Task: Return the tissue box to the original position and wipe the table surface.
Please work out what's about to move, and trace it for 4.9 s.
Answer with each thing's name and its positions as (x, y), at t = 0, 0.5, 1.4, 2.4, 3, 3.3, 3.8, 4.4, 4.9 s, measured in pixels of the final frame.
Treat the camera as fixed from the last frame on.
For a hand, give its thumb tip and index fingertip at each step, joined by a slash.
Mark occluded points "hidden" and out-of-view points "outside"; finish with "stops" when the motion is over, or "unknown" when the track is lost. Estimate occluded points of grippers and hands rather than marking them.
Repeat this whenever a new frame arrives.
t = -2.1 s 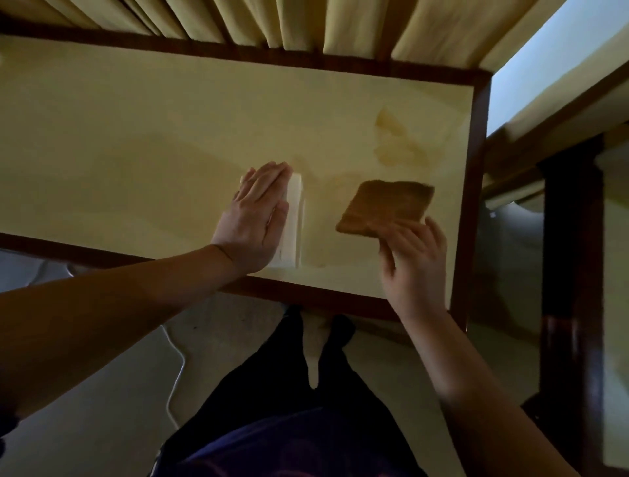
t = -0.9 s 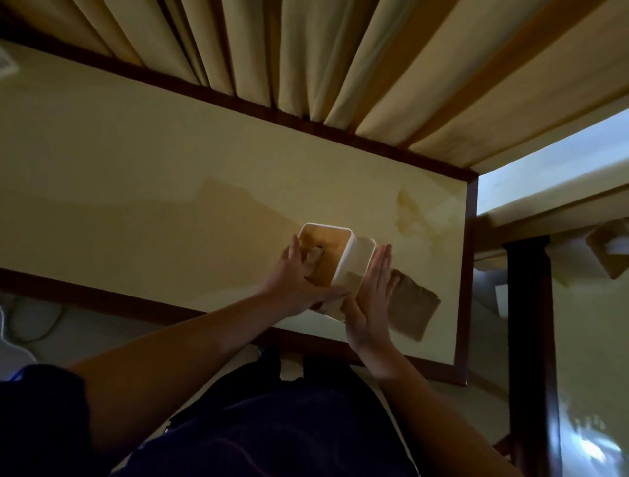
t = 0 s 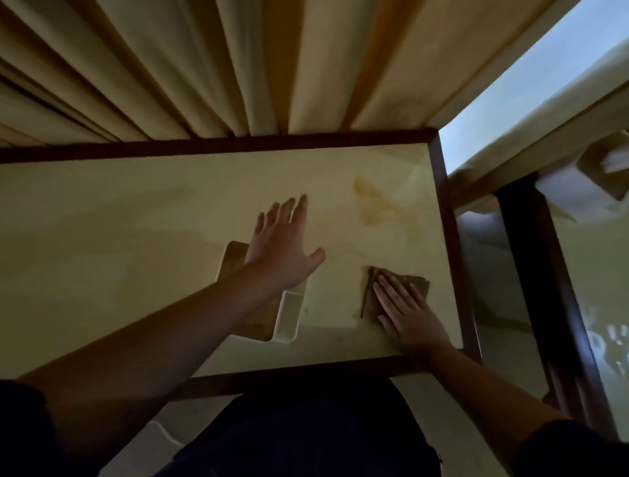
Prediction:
folded brown cloth: (395, 295) (375, 244) (356, 153) (409, 256) (390, 177) (370, 223) (354, 311) (363, 312) (363, 312)
left hand: (326, 242)/(302, 189) (310, 176)/(294, 153) (303, 180)/(288, 154) (304, 181)/(288, 154) (305, 182)/(288, 154) (312, 185)/(288, 154) (310, 224)/(300, 193) (250, 321)/(234, 297) (249, 311)/(247, 301)
right hand: (382, 314)/(380, 281) (357, 262)/(364, 231) (338, 165)/(347, 139) (390, 262)/(404, 235) (371, 184)/(383, 159) (352, 232)/(359, 203) (338, 327)/(339, 293) (267, 269)/(279, 254) (280, 313)/(288, 284)

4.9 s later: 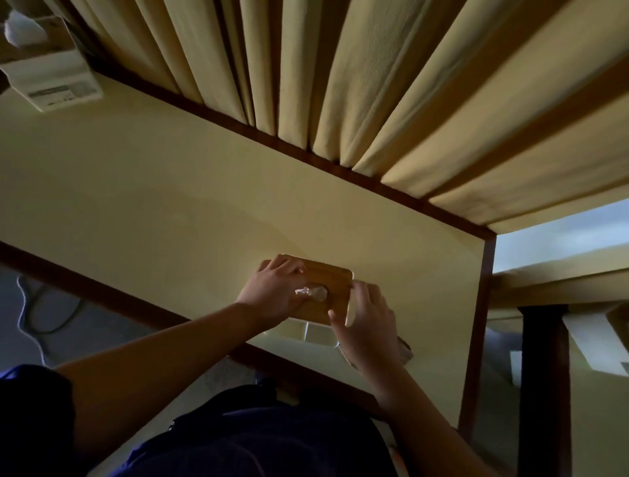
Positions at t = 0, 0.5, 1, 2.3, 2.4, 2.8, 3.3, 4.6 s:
folded brown cloth: (402, 351) (402, 351) (402, 351) (402, 351) (402, 351) (402, 351) (402, 351) (287, 277)
white tissue box with wooden lid: (313, 298) (309, 297) (312, 298) (472, 259) stops
left hand: (308, 297)/(307, 289) (305, 294)/(302, 280) (307, 288)/(304, 278) (451, 257)/(493, 217) (454, 254)/(497, 216) (450, 245)/(497, 212) (413, 277)/(415, 233) (243, 291)/(238, 262)
right hand: (333, 311)/(348, 290) (328, 296)/(329, 293) (336, 285)/(339, 279) (483, 289)/(532, 260) (488, 287)/(536, 260) (488, 282)/(539, 255) (452, 322)/(496, 290) (270, 278)/(292, 255)

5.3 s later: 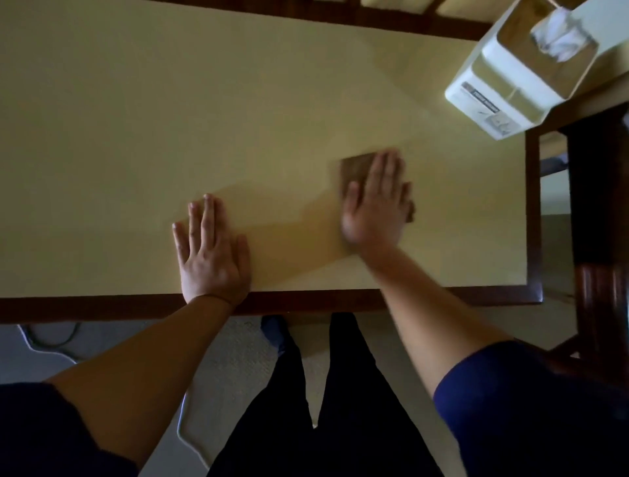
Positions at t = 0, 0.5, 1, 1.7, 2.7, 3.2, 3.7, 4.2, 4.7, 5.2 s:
folded brown cloth: (375, 190) (470, 246) (292, 224) (318, 263) (374, 242) (176, 195) outside hidden outside outside
left hand: (238, 236)/(212, 200) (238, 236)/(213, 201) (229, 235)/(212, 201) (238, 235)/(213, 202) (379, 276)/(390, 270) unknown
right hand: (357, 184)/(387, 158) (460, 238)/(494, 229) (272, 238)/(277, 200) (301, 270)/(330, 236) (418, 247)/(413, 243) (226, 199)/(189, 166) unknown

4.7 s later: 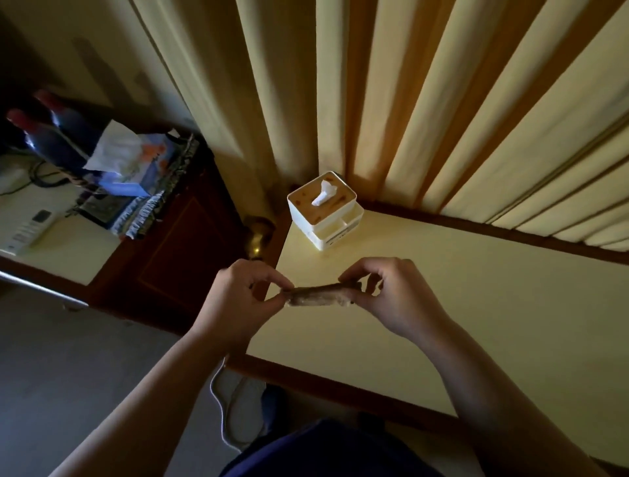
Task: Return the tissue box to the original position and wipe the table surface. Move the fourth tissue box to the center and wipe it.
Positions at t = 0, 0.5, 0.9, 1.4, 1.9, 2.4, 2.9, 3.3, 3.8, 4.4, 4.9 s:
folded brown cloth: (322, 295) (264, 349) (263, 345) (263, 345) (263, 345) (263, 345) (265, 343) (263, 357) (326, 351) (397, 335) (380, 336)
white tissue box with wooden lid: (325, 209) (325, 209) (325, 209) (323, 206) (357, 274) (360, 297) (360, 297) (360, 297) (360, 297) (360, 297) (365, 295)
left hand: (290, 295)/(293, 288) (248, 317)/(247, 302) (269, 258)/(259, 235) (321, 227)/(287, 195) (334, 292)/(325, 238) (323, 310)/(320, 249) (256, 317)/(256, 294) (252, 323)/(256, 318) (303, 331)/(304, 325) (377, 307)/(373, 305) (373, 306)/(368, 292)
right hand: (343, 293)/(341, 282) (278, 336)/(282, 326) (314, 279)/(318, 271) (348, 214)/(355, 195) (384, 296)/(395, 288) (379, 338)/(408, 332) (273, 342)/(277, 327) (283, 352)/(290, 338) (342, 359)/(345, 354) (425, 331)/(432, 327) (392, 327)/(392, 322)

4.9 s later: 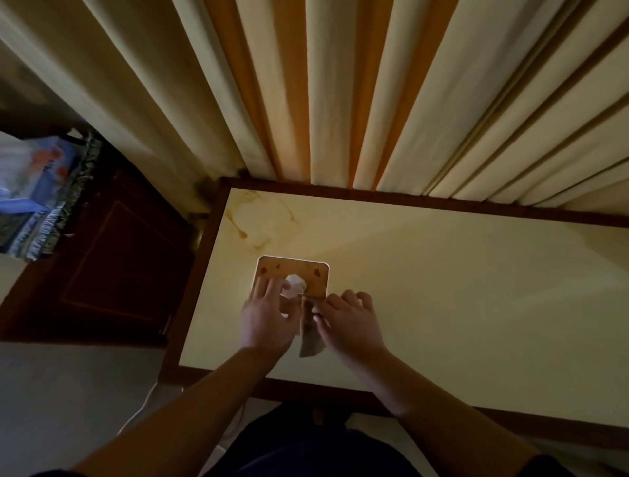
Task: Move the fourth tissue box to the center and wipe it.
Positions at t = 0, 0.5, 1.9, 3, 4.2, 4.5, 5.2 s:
folded brown cloth: (313, 329) (311, 326) hidden (319, 321) (312, 332) (317, 304) (312, 333)
left hand: (295, 302)/(289, 289) (286, 278)/(285, 277) (292, 277)/(289, 257) stops
right hand: (319, 320)/(320, 314) (313, 318)/(311, 313) (320, 285)/(321, 292) (321, 312)/(318, 313) (317, 316)/(314, 320) (319, 295)/(320, 290) (316, 325)/(316, 325)

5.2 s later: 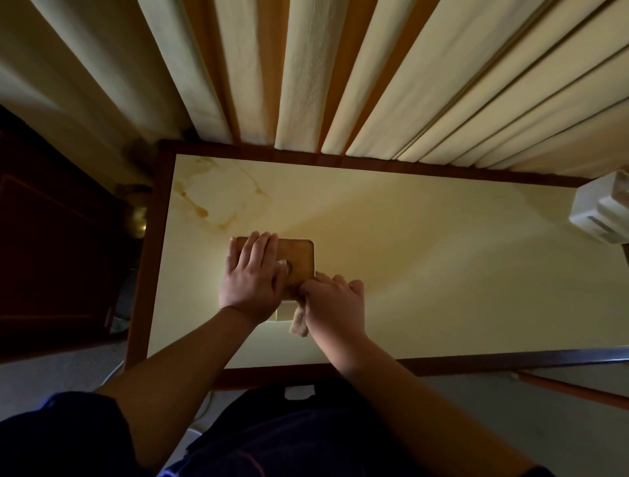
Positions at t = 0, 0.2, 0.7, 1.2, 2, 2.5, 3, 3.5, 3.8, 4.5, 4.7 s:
folded brown cloth: (300, 315) (301, 314) (303, 280) (301, 316) (315, 318) (310, 324) (301, 274) (302, 285) (309, 325) (303, 274) (313, 311)
white tissue box with wooden lid: (274, 275) (275, 276) (276, 276) (276, 275) (276, 289) (274, 283) stops
left hand: (280, 262)/(268, 235) (282, 263)/(270, 236) (282, 262)/(270, 237) (295, 270)/(273, 236) (253, 306)/(316, 249) (297, 270)/(263, 233) (281, 268)/(258, 240) (277, 266)/(261, 238) stops
right hand: (307, 307)/(308, 308) (310, 285)/(308, 294) (313, 268)/(307, 270) (304, 294)/(304, 285) (321, 303)/(313, 299) (311, 307)/(313, 308) (308, 260)/(302, 260) (312, 278)/(312, 280) (317, 316)/(321, 324) (312, 268)/(309, 271) (319, 312)/(320, 313)

